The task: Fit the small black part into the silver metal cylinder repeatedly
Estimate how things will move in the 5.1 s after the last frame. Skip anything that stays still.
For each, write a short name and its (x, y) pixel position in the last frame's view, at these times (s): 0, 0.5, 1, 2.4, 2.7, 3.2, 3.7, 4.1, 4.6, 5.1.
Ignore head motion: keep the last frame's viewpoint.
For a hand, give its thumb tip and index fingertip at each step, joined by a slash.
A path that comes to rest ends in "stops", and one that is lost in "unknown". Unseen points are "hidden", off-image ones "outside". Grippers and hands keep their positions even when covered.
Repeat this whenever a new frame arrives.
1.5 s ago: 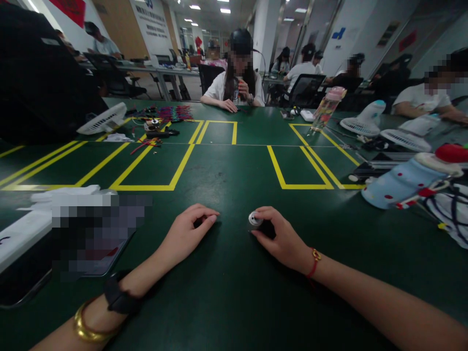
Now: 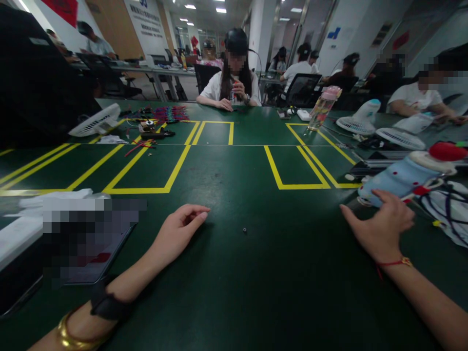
silver metal cylinder: (354, 206) (354, 206) (354, 206) (286, 211) (253, 220) (253, 223) (255, 224) (284, 208) (353, 206) (353, 206)
small black part: (245, 230) (282, 206) (365, 198) (290, 206) (253, 217) (254, 216) (245, 229) (245, 229) (245, 229) (304, 196)
left hand: (206, 213)/(208, 211) (210, 220)/(212, 219) (211, 220)/(212, 218) (211, 221)/(214, 219) (215, 221)/(217, 218) (249, 218)/(255, 218) (242, 226)/(243, 226) (238, 226)/(240, 217) (208, 218)/(211, 212) (209, 223)/(212, 217)
right hand: (340, 207)/(361, 192) (289, 210)/(287, 205) (367, 200)/(370, 199) (293, 221)/(296, 203) (256, 232)/(251, 216) (252, 238)/(253, 211) (255, 237)/(253, 213) (284, 218)/(288, 198) (322, 212)/(337, 193) (308, 203)/(307, 198)

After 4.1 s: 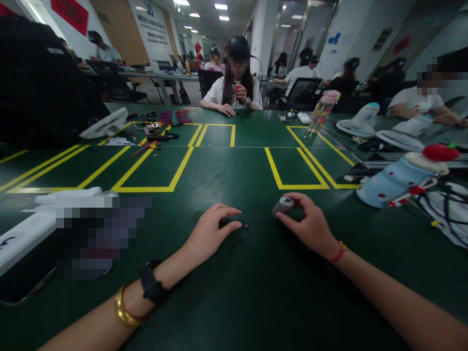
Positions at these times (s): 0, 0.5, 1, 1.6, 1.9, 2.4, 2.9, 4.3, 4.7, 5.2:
silver metal cylinder: (283, 207) (350, 205) (350, 205) (350, 205) (350, 205) (350, 205) (351, 205) (255, 220) (255, 219) (355, 204)
small black part: (246, 226) (246, 226) (303, 195) (364, 199) (363, 199) (365, 199) hidden (258, 213) (248, 227) (245, 225)
left hand: (239, 223)/(241, 215) (211, 215)/(213, 210) (212, 220)/(214, 215) (214, 222)/(217, 218) (213, 221)/(217, 218) (213, 221)/(217, 219) (213, 222)/(217, 219) (253, 212)/(257, 213) (246, 226)/(246, 225) (211, 214)/(211, 212)
right hand: (283, 216)/(287, 197) (320, 211)/(335, 193) (306, 201)/(306, 197) (365, 202)/(369, 201) (366, 202)/(369, 201) (369, 202)/(372, 200) (356, 208)/(365, 199) (254, 230)/(254, 210) (256, 230)/(252, 212) (349, 203)/(360, 194)

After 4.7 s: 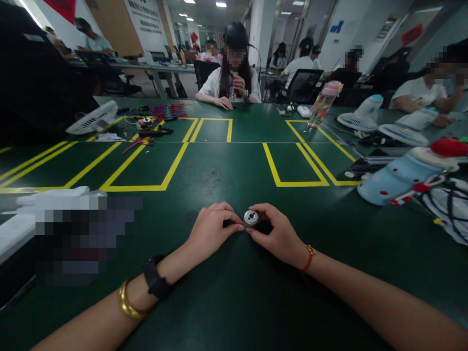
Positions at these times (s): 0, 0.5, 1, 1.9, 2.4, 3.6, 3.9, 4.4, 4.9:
silver metal cylinder: (251, 219) (356, 202) (354, 201) (354, 201) (354, 201) (250, 221) (251, 221) (299, 200) (357, 203)
small black part: (244, 227) (241, 225) (240, 225) (364, 195) (363, 194) (251, 213) (239, 217) (243, 227) (243, 227)
left hand: (242, 227)/(242, 225) (204, 215)/(205, 212) (204, 217)/(206, 220) (205, 219)/(207, 222) (205, 220)/(207, 222) (248, 215)/(253, 215) (236, 216)/(240, 217) (226, 220)/(230, 210) (204, 217)/(207, 210)
right hand: (252, 231)/(248, 212) (350, 201)/(362, 192) (246, 229)/(244, 221) (366, 197)/(370, 196) (365, 197)/(367, 195) (250, 234)/(251, 209) (254, 232)/(250, 209) (300, 208)/(305, 190) (302, 215)/(306, 196)

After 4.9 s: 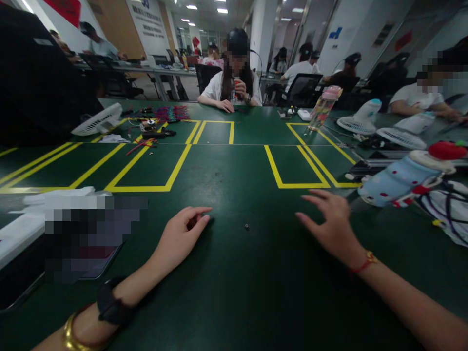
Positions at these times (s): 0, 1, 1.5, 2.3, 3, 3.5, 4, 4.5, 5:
silver metal cylinder: (358, 204) (358, 204) (358, 204) (352, 202) (255, 221) (256, 222) (297, 201) (359, 203) (359, 203)
small black part: (246, 226) (367, 198) (368, 198) (314, 207) (256, 217) (244, 222) (246, 228) (246, 228) (289, 197)
left hand: (208, 217)/(211, 210) (208, 221)/(213, 214) (209, 221)/(213, 215) (209, 221)/(214, 216) (238, 220)/(243, 210) (243, 221)/(245, 220) (224, 220)/(228, 212) (209, 217)/(213, 216) (207, 218)/(211, 219)
right hand: (304, 216)/(308, 197) (371, 199)/(374, 197) (370, 201)/(374, 198) (348, 207)/(362, 196) (255, 234)/(258, 210) (258, 232)/(255, 212) (298, 209)/(305, 192) (332, 209)/(350, 193) (295, 200)/(292, 197)

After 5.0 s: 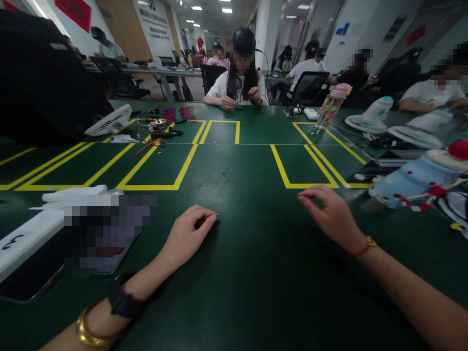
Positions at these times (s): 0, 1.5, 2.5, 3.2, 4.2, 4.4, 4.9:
silver metal cylinder: (373, 205) (373, 205) (261, 220) (263, 221) (378, 206) stops
small black part: (298, 197) (388, 197) (261, 215) (252, 215) (254, 225) (254, 225) (349, 183)
left hand: (216, 217)/(219, 218) (217, 220)/(220, 220) (222, 219)/(226, 216) (250, 215)/(252, 216) (219, 216)/(222, 217) (221, 217)/(223, 219) (221, 219)/(223, 222)
right hand: (305, 201)/(302, 198) (388, 204)/(389, 196) (260, 234)/(259, 210) (263, 231)/(261, 212) (370, 206)/(394, 195) (331, 213)/(349, 194) (352, 190)/(351, 185)

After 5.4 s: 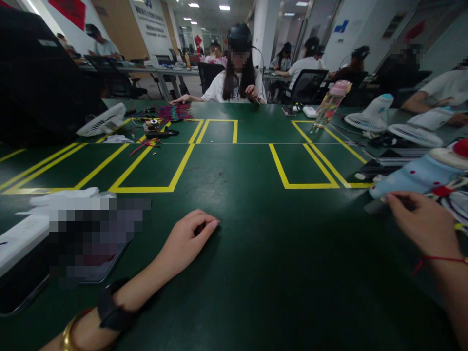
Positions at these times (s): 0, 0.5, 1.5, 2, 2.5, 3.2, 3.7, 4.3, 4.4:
silver metal cylinder: (376, 206) (376, 206) (325, 206) (259, 226) (259, 225) (261, 227) (318, 201) (371, 203) (371, 203)
small black part: (385, 198) (392, 197) (331, 202) (259, 221) (259, 220) (251, 232) stops
right hand: (388, 200)/(390, 198) (395, 201)/(395, 196) (326, 214)/(332, 198) (261, 237)/(257, 217) (259, 240)/(260, 213) (262, 239)/(259, 214) (317, 209)/(322, 191) (284, 226)/(281, 207) (254, 234)/(247, 222)

